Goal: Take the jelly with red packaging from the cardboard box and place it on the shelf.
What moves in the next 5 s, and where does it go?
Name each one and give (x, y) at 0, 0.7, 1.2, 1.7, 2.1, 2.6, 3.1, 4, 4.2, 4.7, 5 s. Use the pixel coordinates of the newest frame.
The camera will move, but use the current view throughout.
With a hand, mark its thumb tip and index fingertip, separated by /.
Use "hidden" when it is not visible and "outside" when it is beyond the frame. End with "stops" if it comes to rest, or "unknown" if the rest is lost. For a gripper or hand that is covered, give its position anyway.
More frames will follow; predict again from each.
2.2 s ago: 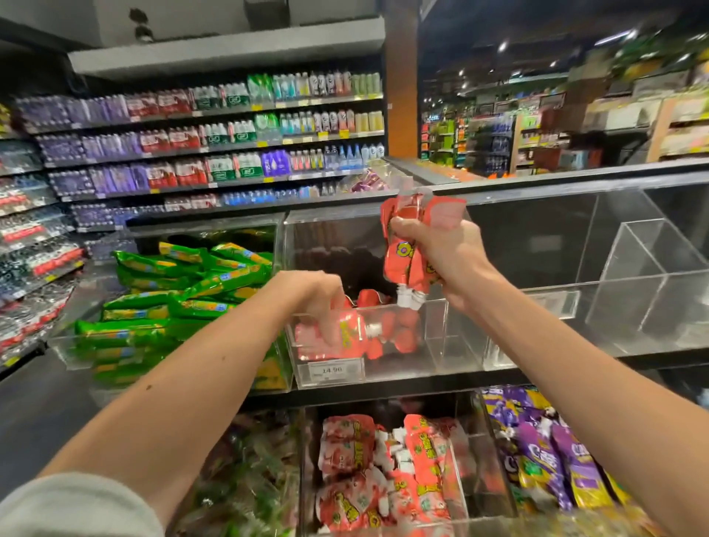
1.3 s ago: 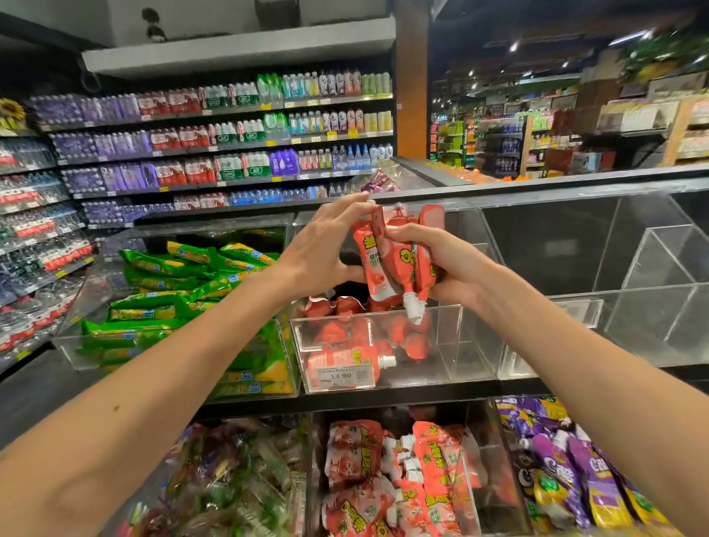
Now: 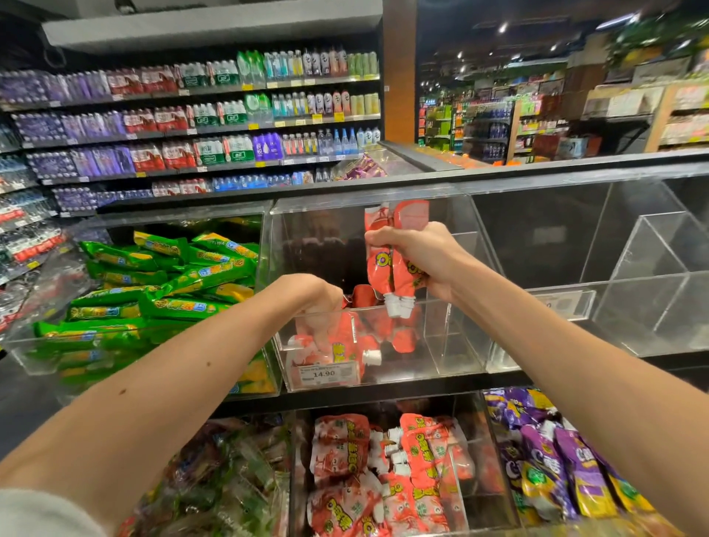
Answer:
bunch of red jelly pouches: (395, 252) (389, 256) (398, 246) (400, 255) (356, 296) (345, 327) (329, 320) stops
red jelly pouch: (380, 257) (400, 283) (394, 339) (390, 350) stops
left hand: (323, 359)/(324, 344) (364, 268)/(357, 244) (374, 318)/(357, 324) (362, 330)/(364, 319) (351, 276)/(351, 263) (295, 341)/(300, 320) (331, 299)/(315, 267) outside outside outside outside
right hand: (365, 238)/(375, 240) (368, 282)/(379, 266) (365, 265)/(387, 251) (357, 249)/(386, 226) (343, 300)/(346, 264) (357, 315)/(350, 323) (359, 292)/(356, 266) outside outside outside outside

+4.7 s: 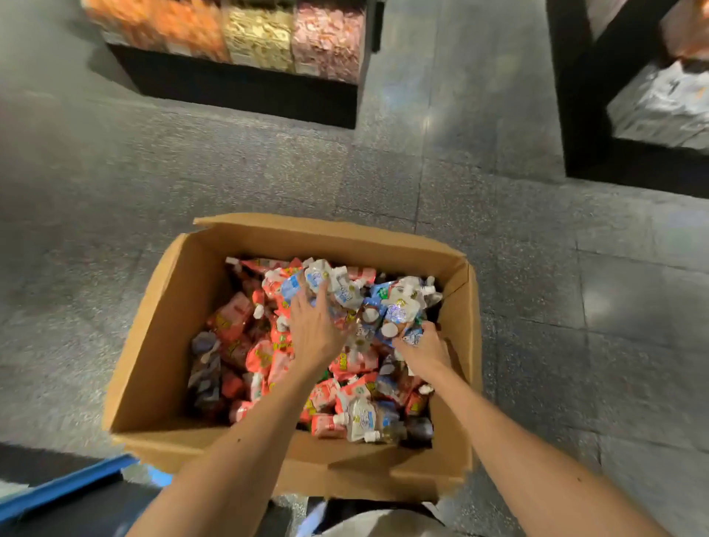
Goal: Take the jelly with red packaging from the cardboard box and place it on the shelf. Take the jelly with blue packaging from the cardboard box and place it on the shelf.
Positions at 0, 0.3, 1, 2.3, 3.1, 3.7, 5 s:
bunch of blue jelly pouches: (321, 283) (321, 283) (336, 298) hidden hidden hidden hidden
bunch of blue jelly pouches: (397, 308) (387, 313) (378, 322) outside hidden hidden outside
left hand: (355, 322)/(325, 282) (346, 320)/(331, 259) (329, 319)/(329, 285) unknown
right hand: (390, 337)/(415, 326) (358, 317)/(414, 311) (371, 329)/(393, 314) outside unknown

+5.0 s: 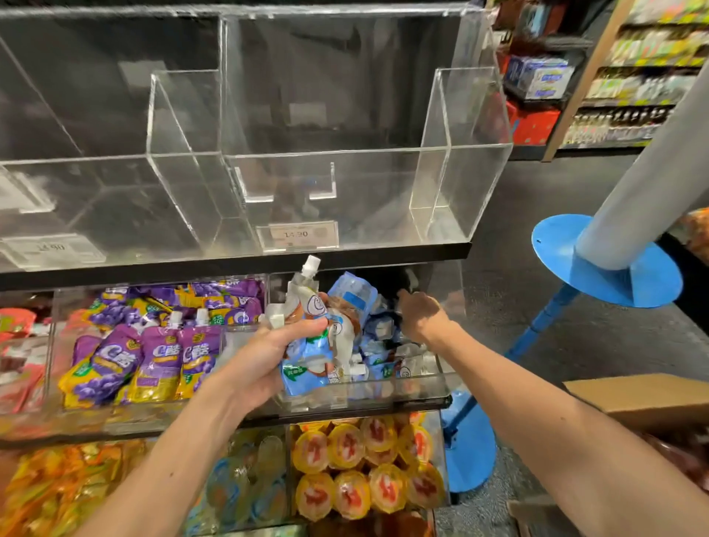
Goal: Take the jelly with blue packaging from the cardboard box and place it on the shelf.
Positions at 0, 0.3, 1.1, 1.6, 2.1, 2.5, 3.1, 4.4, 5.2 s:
bunch of blue jelly pouches: (310, 341) (309, 350) (252, 354) (245, 364) (266, 370) (321, 363) (329, 338) (340, 321) (322, 331)
bunch of blue jelly pouches: (385, 327) (382, 352) (330, 311) (315, 323) (313, 320) (369, 321) (373, 311) (373, 313) (361, 319)
left hand: (333, 329)/(323, 315) (336, 346)/(341, 337) (274, 335)/(284, 322) (270, 346)/(283, 347) (296, 350)/(295, 345) (317, 314)/(351, 336) (350, 305)/(320, 298) (327, 319)/(346, 286) (422, 324)/(425, 317)
right hand: (408, 315)/(408, 292) (378, 288)/(372, 305) (341, 310)/(335, 293) (290, 323)/(298, 311) (295, 314)/(312, 301) (323, 352)/(328, 332) (373, 311)/(385, 295) (390, 285)/(387, 273) (446, 329)/(448, 325)

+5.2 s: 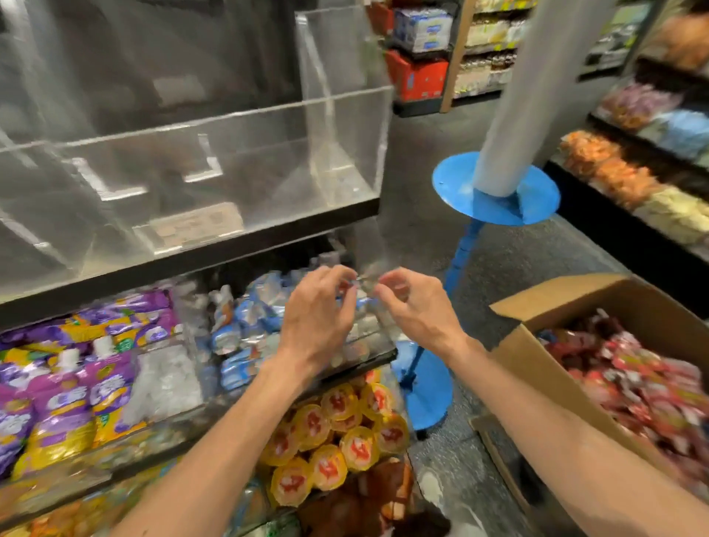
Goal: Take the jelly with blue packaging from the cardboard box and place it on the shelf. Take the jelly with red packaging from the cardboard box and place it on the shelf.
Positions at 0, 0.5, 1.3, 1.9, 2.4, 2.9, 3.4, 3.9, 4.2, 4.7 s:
red jelly pouch: hidden hidden (631, 354) (619, 346) (585, 280) (423, 291) (70, 253) outside outside outside
bunch of red jelly pouches: hidden hidden (677, 386) (691, 396) (666, 322) (512, 267) (238, 184) outside outside outside
left hand: (352, 288)/(354, 280) (621, 360)/(617, 347) (656, 381)/(618, 338) (635, 365)/(621, 338) (625, 290)/(581, 266) (463, 288)/(411, 248) (144, 181)/(39, 186) outside unknown
right hand: (377, 286)/(378, 283) (649, 400)/(652, 398) (650, 414)/(692, 382) (681, 388)/(707, 388) (680, 305)/(642, 311) (534, 257)/(489, 249) (274, 141)/(137, 185) unknown

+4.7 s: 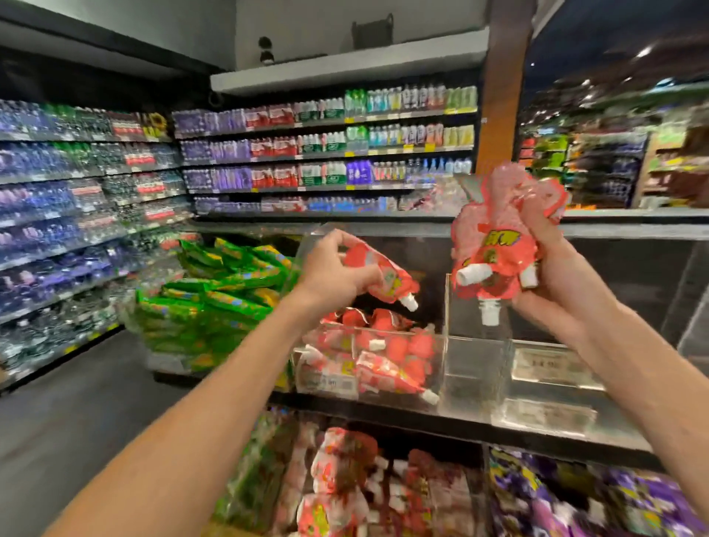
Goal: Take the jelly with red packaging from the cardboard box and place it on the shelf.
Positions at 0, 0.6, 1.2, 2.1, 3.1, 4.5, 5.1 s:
red jelly pouch: (379, 273) (411, 325) (340, 337) (340, 337) (340, 337) (340, 337) hidden
bunch of red jelly pouches: (501, 238) (510, 263) (432, 263) (421, 252) (402, 250) (387, 305) (364, 311)
left hand: (382, 279)/(366, 254) (428, 330)/(423, 311) (416, 194)/(413, 205) (358, 227)/(351, 216) (386, 225)/(403, 233) (373, 307)/(381, 290) (358, 287)/(365, 269)
right hand: (519, 200)/(474, 210) (528, 236)/(497, 237) (415, 236)/(417, 236) (432, 221)/(413, 239) (417, 216)/(396, 229) (389, 309)/(399, 297) (373, 319)/(388, 288)

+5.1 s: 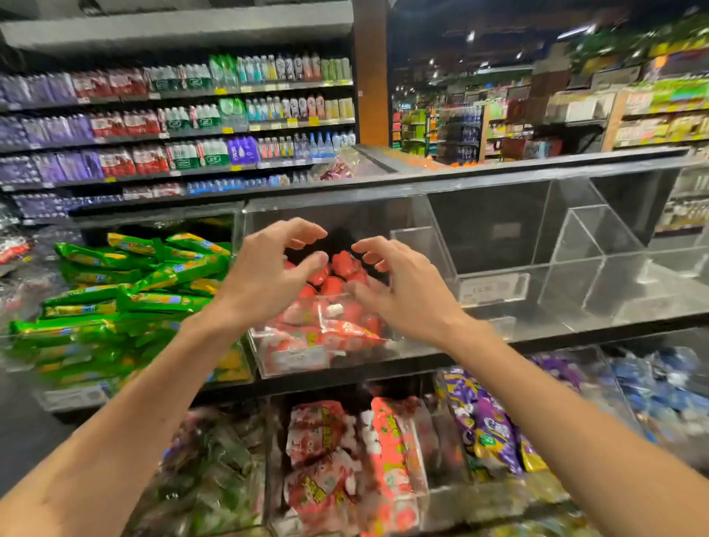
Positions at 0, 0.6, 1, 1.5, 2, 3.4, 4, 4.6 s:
left hand: (323, 254)/(326, 236) outside outside outside outside outside outside outside
right hand: (349, 281)/(351, 251) outside outside outside outside outside outside outside

